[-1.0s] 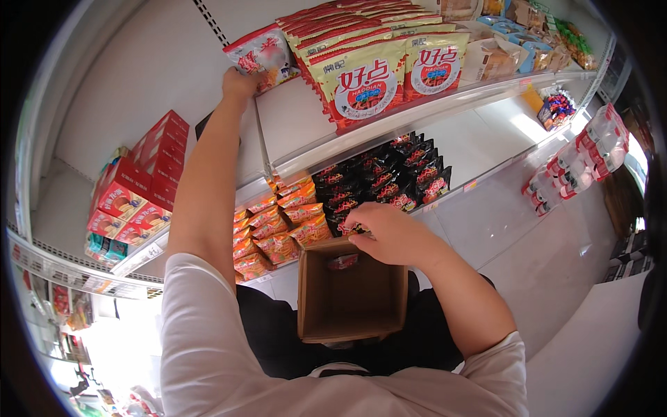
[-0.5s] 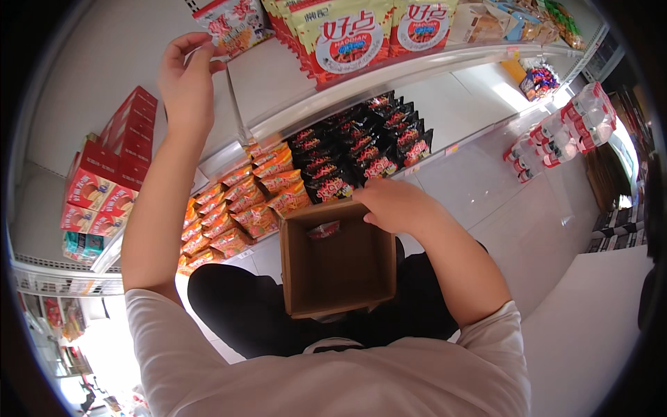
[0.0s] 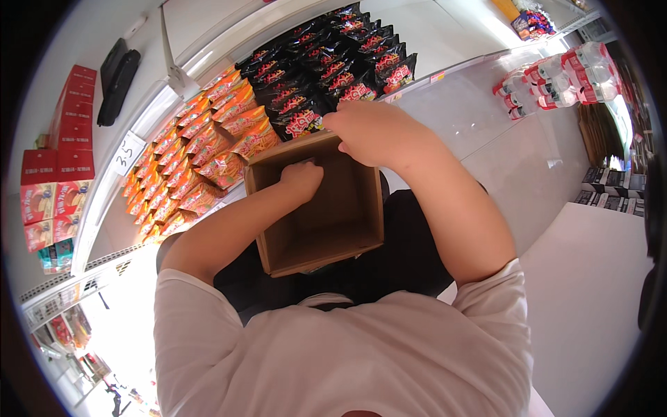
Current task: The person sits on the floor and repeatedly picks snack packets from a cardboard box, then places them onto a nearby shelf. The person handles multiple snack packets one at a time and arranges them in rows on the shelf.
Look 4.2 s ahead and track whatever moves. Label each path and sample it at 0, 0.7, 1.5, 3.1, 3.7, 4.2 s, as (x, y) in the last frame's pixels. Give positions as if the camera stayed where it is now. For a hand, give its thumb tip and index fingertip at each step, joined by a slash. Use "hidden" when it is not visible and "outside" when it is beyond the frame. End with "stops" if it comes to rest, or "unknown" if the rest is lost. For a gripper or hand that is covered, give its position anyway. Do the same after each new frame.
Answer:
white and red snack packet: (307, 167) (316, 161) (243, 155) outside outside outside
left hand: (305, 186)/(310, 174) (301, 186)/(301, 181) (216, 158)/(225, 140) outside outside (133, 85)/(114, 81)
right hand: (346, 144)/(343, 131) (343, 158)/(347, 142) (277, 166)/(263, 119) (309, 111)/(301, 81) (293, 176)/(273, 144) (307, 162)/(289, 138)

